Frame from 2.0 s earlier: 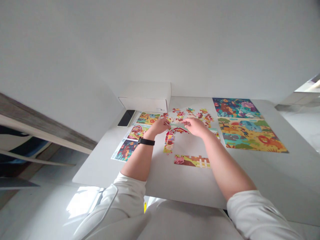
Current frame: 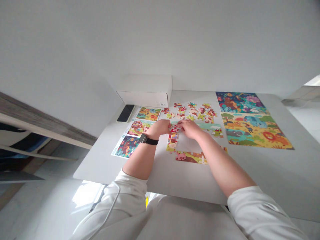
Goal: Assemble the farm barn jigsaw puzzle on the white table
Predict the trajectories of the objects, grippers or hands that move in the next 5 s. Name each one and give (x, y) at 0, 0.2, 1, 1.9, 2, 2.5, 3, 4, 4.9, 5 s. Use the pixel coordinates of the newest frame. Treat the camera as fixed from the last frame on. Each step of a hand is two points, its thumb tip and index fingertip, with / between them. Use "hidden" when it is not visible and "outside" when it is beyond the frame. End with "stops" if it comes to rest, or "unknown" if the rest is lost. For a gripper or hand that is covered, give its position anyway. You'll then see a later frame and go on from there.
sky and barn roof puzzle strip: (202, 125) (202, 125) (201, 125) (195, 126) (194, 126) (199, 125) stops
left hand: (171, 134)/(170, 128) (170, 134)/(170, 129) (170, 134)/(170, 128) (171, 132)/(174, 127) (171, 133)/(174, 128) (174, 135)/(180, 124) (173, 134)/(181, 125) (178, 151)/(180, 140) (177, 119)/(178, 120) (176, 119)/(177, 119)
right hand: (182, 129)/(175, 127) (180, 130)/(175, 128) (178, 131)/(177, 128) (185, 123)/(179, 120) (193, 116)/(188, 112) (224, 133)/(214, 130) (220, 134)/(212, 130) (221, 150)/(220, 147) (220, 129)/(219, 127) (220, 127)/(219, 124)

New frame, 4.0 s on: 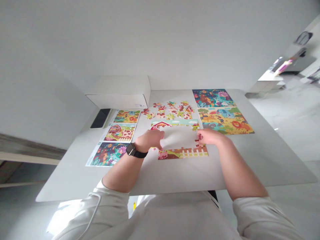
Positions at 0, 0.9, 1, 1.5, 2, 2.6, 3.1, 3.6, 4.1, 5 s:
pink pig corner piece: hidden hidden hidden hidden (186, 102) (182, 101) (176, 120) (158, 144) (152, 155) (152, 155)
left hand: (160, 150)/(162, 140) (156, 119)/(158, 120) (156, 119)/(157, 119) (153, 118)/(154, 117) (152, 118)/(155, 117) (152, 117)/(154, 114) (165, 118)/(164, 121) (156, 142)/(152, 141) (151, 152)/(148, 152) (150, 157)/(156, 152)
right hand: (200, 143)/(199, 140) (198, 124)/(197, 122) (198, 122)/(196, 120) (189, 113)/(188, 111) (184, 110)/(181, 106) (181, 106)/(181, 105) (176, 120)/(182, 120) (163, 142)/(167, 140) (161, 156)/(156, 154) (159, 155)/(156, 153)

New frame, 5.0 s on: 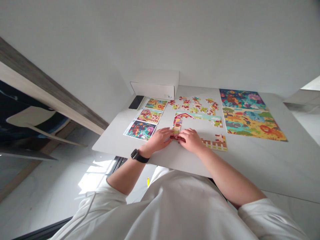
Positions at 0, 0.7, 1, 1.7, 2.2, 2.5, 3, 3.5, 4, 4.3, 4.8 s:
left hand: (171, 139)/(176, 136) (171, 139)/(176, 137) (171, 139)/(176, 137) (173, 139)/(180, 138) (173, 139)/(180, 138) (174, 138)/(180, 138) (176, 138)/(181, 137) (179, 126)/(183, 122) (188, 100)/(190, 97) (184, 97)/(186, 94) (184, 97)/(186, 97)
right hand: (179, 140)/(176, 138) (184, 143)/(183, 139) (185, 141)/(182, 138) (222, 148)/(218, 141) (222, 147)/(219, 142) (223, 146)/(218, 141) (222, 147)/(217, 141) (222, 146)/(217, 138) (221, 106)/(218, 100) (222, 95)/(220, 90) (221, 107)/(217, 106)

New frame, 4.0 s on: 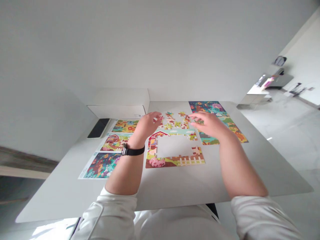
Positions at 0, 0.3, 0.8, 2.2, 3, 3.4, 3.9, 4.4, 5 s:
cow-patterned edge piece: hidden hidden hidden hidden (187, 124) (188, 124) (191, 116) (186, 126) (189, 133)
left hand: (160, 121)/(162, 116) (155, 117)/(157, 113) (156, 117)/(158, 115) (164, 129)/(165, 121) (145, 127)/(147, 123) (149, 127)/(150, 123) (160, 120)/(161, 117) (181, 129)/(179, 124) (188, 137)/(184, 132)
right hand: (192, 124)/(188, 118) (191, 112)/(188, 107) (194, 120)/(190, 119) (192, 124)/(186, 125) (191, 123)/(187, 122) (186, 126)/(187, 124) (187, 118)/(188, 117) (186, 126)/(188, 124) (191, 132)/(192, 130)

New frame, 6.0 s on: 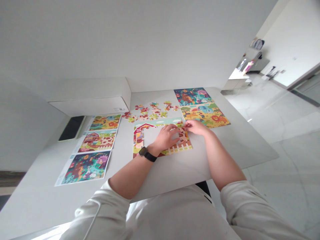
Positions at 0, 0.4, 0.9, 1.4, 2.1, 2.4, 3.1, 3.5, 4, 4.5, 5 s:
left hand: (178, 139)/(181, 133) (183, 147)/(185, 138) (183, 147)/(184, 138) (183, 147)/(184, 139) (182, 147)/(183, 138) (181, 147)/(183, 137) (142, 128)/(143, 120) (137, 137)/(141, 127) (136, 139)/(140, 129) (137, 127)/(138, 125) (149, 127)/(150, 125)
right hand: (183, 130)/(184, 128) (183, 130)/(182, 129) (184, 129)/(182, 129) (184, 130)/(180, 130) (184, 129)/(181, 129) (184, 126)/(180, 123) (177, 130)/(175, 125) (176, 130)/(174, 125) (176, 131)/(174, 124) (180, 129)/(177, 125) (180, 122)/(178, 120)

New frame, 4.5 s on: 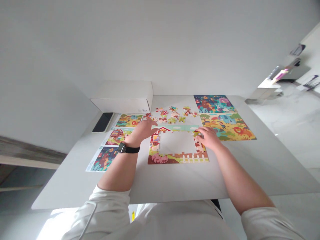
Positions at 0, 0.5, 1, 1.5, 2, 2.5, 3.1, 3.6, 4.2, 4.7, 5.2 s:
brown and cream spotted piece: hidden hidden hidden hidden (174, 121) (174, 121) (170, 119) (170, 118) (189, 130) (181, 132) (185, 135)
left hand: (157, 128)/(157, 127) (167, 130)/(168, 128) (152, 122)/(152, 116) (148, 123)/(148, 114) (146, 125)/(145, 113) unknown
right hand: (197, 136)/(194, 131) (199, 129)/(197, 127) (199, 118)/(198, 117) (189, 114)/(191, 112) (183, 114)/(182, 112) (178, 119)/(174, 119) (169, 121)/(169, 119) (172, 118)/(173, 117) (192, 130)/(195, 129) (198, 126)/(197, 128) (189, 133)/(189, 132)

